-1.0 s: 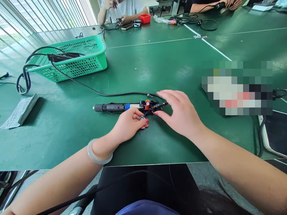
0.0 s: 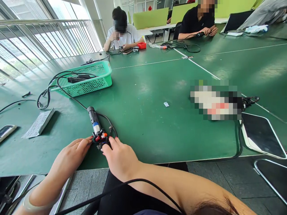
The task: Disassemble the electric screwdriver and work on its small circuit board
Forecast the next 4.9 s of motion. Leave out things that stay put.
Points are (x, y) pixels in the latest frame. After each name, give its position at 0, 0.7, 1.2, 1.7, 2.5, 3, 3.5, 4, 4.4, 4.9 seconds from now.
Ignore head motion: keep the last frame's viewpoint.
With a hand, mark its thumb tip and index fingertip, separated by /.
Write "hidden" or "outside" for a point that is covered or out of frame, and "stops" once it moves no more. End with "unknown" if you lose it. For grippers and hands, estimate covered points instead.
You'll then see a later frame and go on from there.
black electric screwdriver with cord: (96, 126) (93, 127) (93, 127) (93, 127) (109, 125) (135, 116) (136, 114) stops
small grey circuit board: (109, 138) (85, 145) (84, 145) (76, 144) (113, 140) (158, 135) (146, 138) (137, 124) (141, 119) (140, 121)
left hand: (90, 144)/(91, 146) (85, 145)/(85, 141) (86, 145)/(85, 142) (84, 139)/(81, 141) (117, 140)/(114, 139) (159, 137)/(158, 135) (148, 142)/(147, 140) (143, 125)/(141, 124) (144, 119)/(144, 119) (141, 121)/(144, 120)
right hand: (105, 151)/(105, 148) (100, 155)/(99, 149) (101, 156)/(99, 149) (100, 155)/(100, 150) (131, 138)/(127, 138) (164, 115)/(159, 115) (163, 113)/(157, 113) (162, 114)/(158, 112) (157, 112)/(155, 107) (146, 120)/(145, 121)

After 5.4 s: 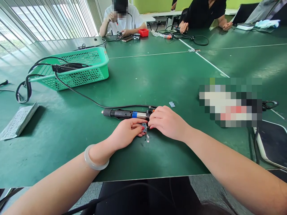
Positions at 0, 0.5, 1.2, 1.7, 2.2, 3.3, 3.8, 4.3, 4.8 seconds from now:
left hand: (145, 127)/(148, 123) (147, 129)/(151, 124) (147, 130)/(147, 125) (148, 131)/(148, 127) (146, 128)/(148, 125) (150, 130)/(148, 125) (150, 127)/(146, 124) stops
right hand: (150, 124)/(151, 127) (148, 124)/(152, 127) (150, 124)/(151, 127) (150, 125)/(151, 127) (151, 125)/(152, 127) (151, 125)/(152, 127) (151, 141)/(152, 141) (159, 135)/(154, 139) (154, 135)/(154, 138)

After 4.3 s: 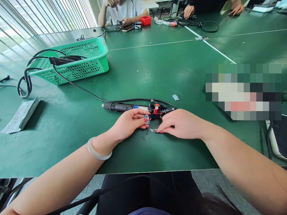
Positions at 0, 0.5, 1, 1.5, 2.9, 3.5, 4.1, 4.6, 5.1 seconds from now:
right hand: (160, 129)/(156, 134) (156, 130)/(155, 133) (154, 129)/(154, 131) (155, 120)/(154, 124) (151, 128)/(147, 128) (150, 126)/(153, 129) (153, 125)/(155, 129) (152, 125)/(155, 128) (157, 121)/(155, 125)

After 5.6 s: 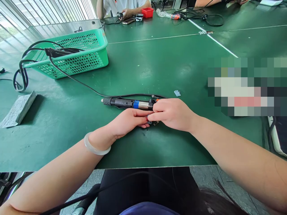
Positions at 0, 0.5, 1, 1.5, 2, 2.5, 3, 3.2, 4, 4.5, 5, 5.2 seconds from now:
tiny metal contact clip: (156, 124) (156, 124) (156, 124) (156, 124) (159, 128) (158, 128) (164, 129) (166, 130) (155, 121) (153, 119) (154, 120) hidden
left hand: (153, 121)/(160, 116) (152, 122)/(159, 120) (152, 119)/(155, 112) (153, 119)/(155, 112) (153, 119)/(154, 112) (152, 118)/(153, 112) (152, 120)/(154, 114) (152, 120)/(152, 115) (153, 124)/(150, 118) stops
right hand: (156, 111)/(151, 120) (157, 110)/(154, 118) (160, 122)/(158, 124) (159, 121)/(160, 124) (162, 124)/(163, 126) (164, 130)/(157, 128) (172, 132)/(164, 128) (168, 133)/(169, 129) (158, 121)/(159, 123) (156, 121)/(155, 124) (159, 120)/(156, 121) (160, 124)/(157, 125)

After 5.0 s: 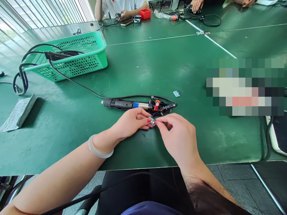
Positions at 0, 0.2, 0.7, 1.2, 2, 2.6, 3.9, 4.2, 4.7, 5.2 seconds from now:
left hand: (152, 120)/(151, 120) (153, 119)/(151, 119) (152, 117)/(149, 117) (155, 120)/(150, 119) (152, 120)/(150, 120) (153, 120)/(151, 120) (157, 125)/(154, 122) (157, 125)/(154, 122) (157, 124)/(154, 122) (159, 123)/(151, 119)
right hand: (159, 121)/(156, 122) (160, 125)/(157, 126) (151, 127)/(151, 133) (158, 126)/(159, 131) (156, 124)/(161, 128) (156, 127)/(157, 124) (162, 124)/(159, 119) (162, 124)/(159, 119) (162, 124)/(159, 119) (156, 125)/(156, 125)

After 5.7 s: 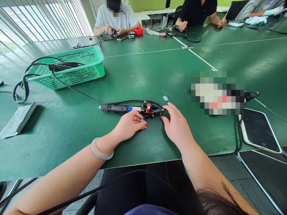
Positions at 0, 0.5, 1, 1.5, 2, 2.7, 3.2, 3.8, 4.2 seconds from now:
black electric screwdriver with cord: (132, 109) (126, 115) (93, 120) (83, 123) (83, 124) (83, 124) (83, 124) (83, 124) (85, 123)
small grey circuit board: (143, 121) (127, 127) hidden hidden hidden (73, 146) (73, 145) (69, 143) (79, 147)
left hand: (148, 124)/(142, 120) (129, 130)/(126, 128) (88, 140)/(88, 140) (74, 147)/(76, 143) (72, 147)/(74, 142) (73, 148)/(73, 144) (74, 146)/(73, 143) (69, 144)/(67, 142) (80, 149)/(80, 145)
right hand: (165, 116)/(163, 107) (153, 129)/(151, 128) (109, 147)/(108, 146) (90, 156)/(88, 150) (89, 156)/(89, 151) (89, 156)/(89, 151) (90, 156)/(88, 152) (90, 156)/(89, 152) (95, 151)/(93, 147)

